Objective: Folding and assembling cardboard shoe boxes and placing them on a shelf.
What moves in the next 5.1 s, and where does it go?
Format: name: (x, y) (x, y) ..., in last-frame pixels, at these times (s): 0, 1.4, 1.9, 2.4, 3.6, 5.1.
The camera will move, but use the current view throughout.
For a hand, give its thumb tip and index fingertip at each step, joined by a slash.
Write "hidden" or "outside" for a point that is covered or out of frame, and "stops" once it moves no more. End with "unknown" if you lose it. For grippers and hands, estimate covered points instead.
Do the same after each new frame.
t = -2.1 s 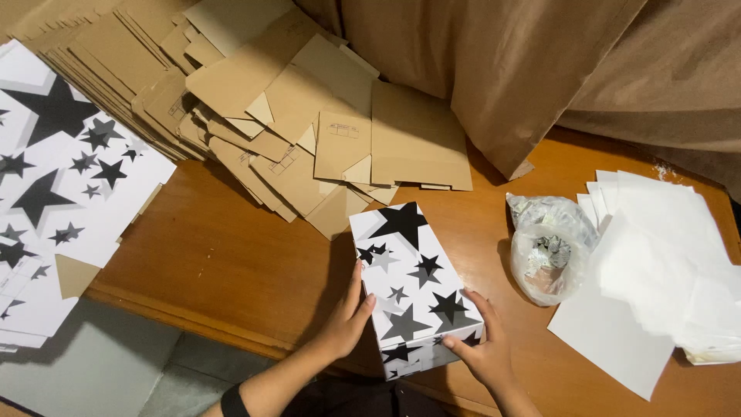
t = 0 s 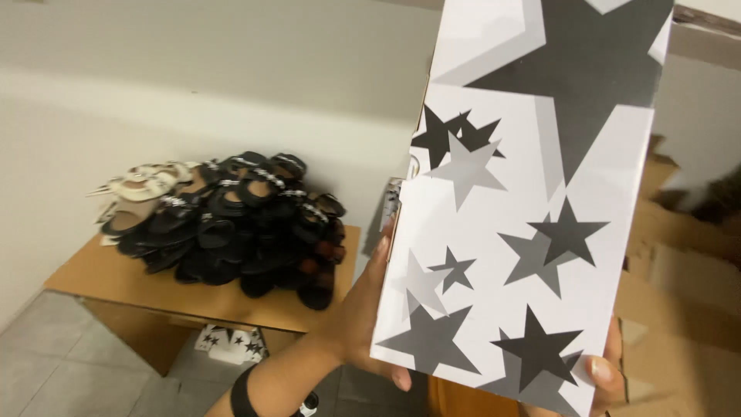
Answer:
closed star-patterned shoe box: (527, 197) outside outside outside hidden hidden
foldable star-patterned cardboard shoe box: (489, 223) (489, 223) (489, 223) (489, 223) (489, 223) (463, 225)
left hand: (403, 390)/(382, 238) outside outside outside (355, 277)/(350, 261) (395, 224)/(385, 221)
right hand: outside/(580, 362) outside unknown

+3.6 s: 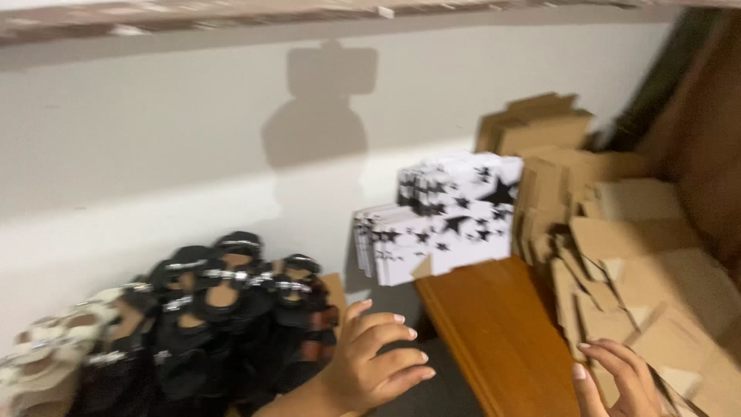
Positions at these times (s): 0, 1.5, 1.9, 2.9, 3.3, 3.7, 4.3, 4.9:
foldable star-patterned cardboard shoe box: (457, 224) (424, 223) (419, 217) (584, 256) (619, 357) outside outside outside
left hand: (426, 371)/(415, 357) (363, 258)/(351, 259) (346, 248)/(338, 242) (430, 257)/(432, 255) (481, 297)/(475, 277) (482, 287)/(507, 318) (514, 338)/(533, 316) (492, 321)/(497, 333)
right hand: (574, 362)/(583, 347) (478, 286)/(473, 284) (498, 297)/(494, 294) (634, 393)/(730, 404) outside outside outside outside

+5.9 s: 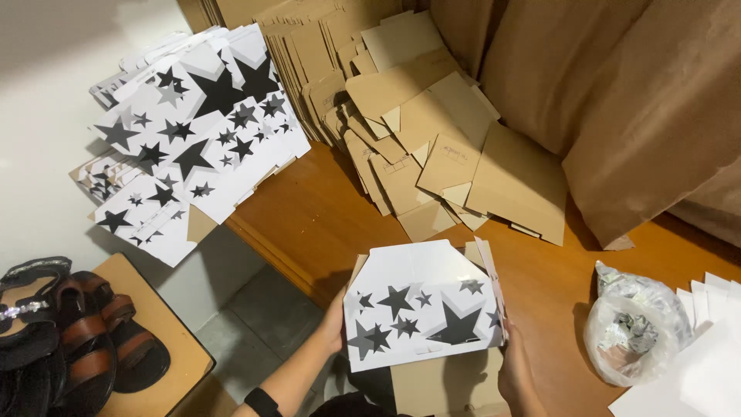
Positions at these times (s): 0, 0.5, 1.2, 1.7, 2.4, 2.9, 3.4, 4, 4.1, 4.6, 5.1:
foldable star-patterned cardboard shoe box: (425, 313) (435, 303) (461, 338) (451, 329) (448, 325) (434, 308) (425, 302) (426, 294) (427, 297) (435, 306) (440, 298)
left hand: (347, 282)/(372, 290) (354, 297)/(377, 295) (383, 290)/(408, 315) (343, 246)/(360, 262) (355, 236)/(371, 248) (352, 245)/(360, 269) (353, 242)/(358, 257) (403, 329)/(404, 322) (402, 330)/(405, 325) (424, 311)/(431, 315) (414, 267)/(402, 219)
right hand: (511, 325)/(501, 322) (529, 315)/(503, 327) (545, 293)/(525, 294) (517, 308)/(505, 298) (531, 300)/(508, 297) (505, 306)/(493, 300) (490, 313)/(486, 303) (520, 304)/(514, 308) (540, 305)/(536, 291) (509, 338)/(516, 305) (482, 350)/(520, 318)

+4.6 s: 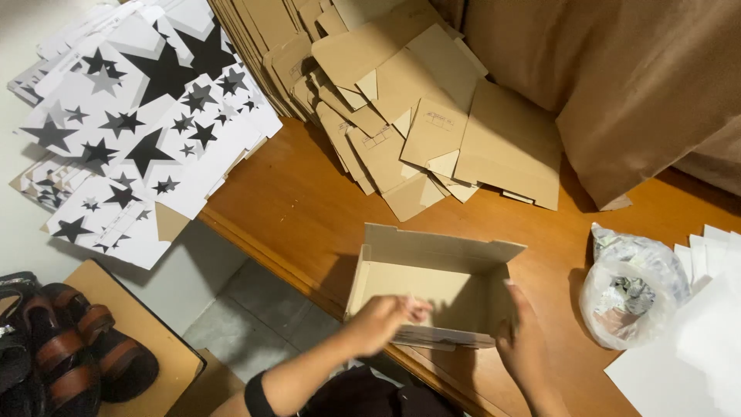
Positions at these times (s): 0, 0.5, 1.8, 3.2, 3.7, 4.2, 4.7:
left hand: (417, 306)/(426, 307) (405, 257)/(388, 207) (404, 356)/(405, 309) (348, 267)/(337, 244) (382, 286)/(354, 240) (373, 282)/(365, 257) (390, 335)/(397, 311)
right hand: (509, 321)/(515, 287) (481, 335)/(520, 300) (469, 339)/(476, 299) (491, 325)/(483, 316) (480, 345)/(477, 323) (475, 332)/(474, 319) (452, 343)/(463, 314)

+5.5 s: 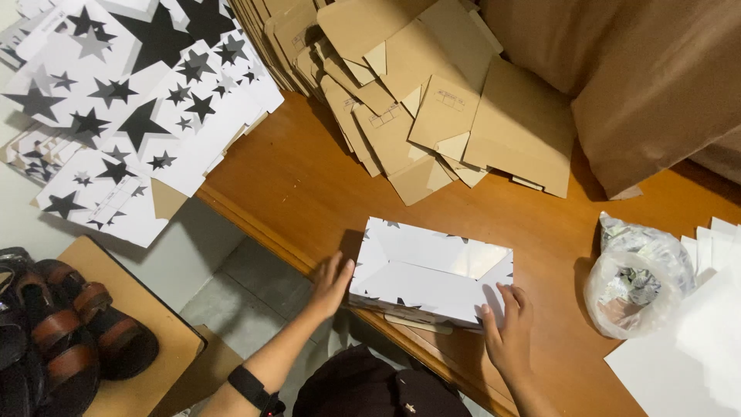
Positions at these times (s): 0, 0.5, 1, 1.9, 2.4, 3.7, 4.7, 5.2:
foldable star-patterned cardboard shoe box: (432, 272) (424, 248) (452, 258) (459, 278) (462, 274) (472, 273) (468, 264) (465, 262)
left hand: (351, 266)/(342, 251) (373, 271)/(342, 221) (440, 347)/(438, 298) (442, 346)/(438, 329) (453, 348)/(471, 321) (428, 286)/(443, 271) (470, 322)/(473, 308) (454, 336)/(463, 325)
right hand: (484, 307)/(498, 286) (469, 285)/(488, 259) (490, 267)/(530, 231) (542, 291)/(536, 288) (540, 265)/(554, 254) (470, 315)/(473, 292) (553, 307)/(557, 290) (594, 355)/(622, 360)

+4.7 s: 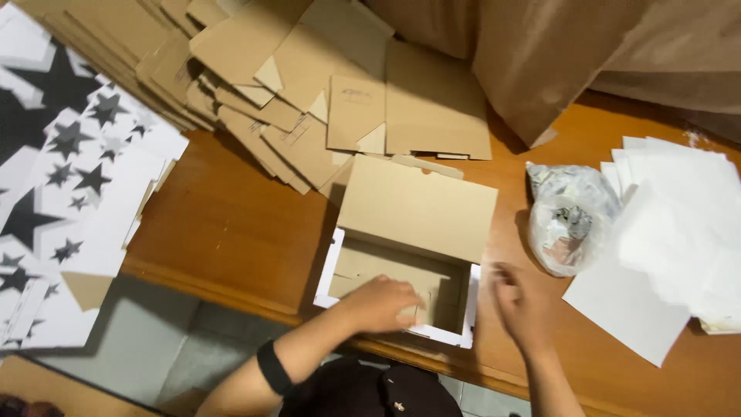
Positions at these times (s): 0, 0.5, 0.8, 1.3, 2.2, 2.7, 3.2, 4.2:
white tissue paper sheet: (637, 275) (627, 289) (642, 298) (684, 265) (402, 279) (403, 281) (402, 279) (393, 287)
left hand: (418, 322)/(421, 306) (408, 339)/(414, 327) (411, 344)/(417, 326) (421, 288)/(419, 285) (347, 289)/(329, 297) (348, 296)/(321, 312) (343, 307)/(329, 316) (374, 324)/(371, 321)
right hand: (494, 284)/(495, 266) (552, 312)/(577, 310) (587, 325)/(591, 322) (612, 309)/(609, 295) (386, 342)/(383, 312) (394, 317)/(384, 291) (376, 298)/(367, 278) (379, 296)/(368, 272)

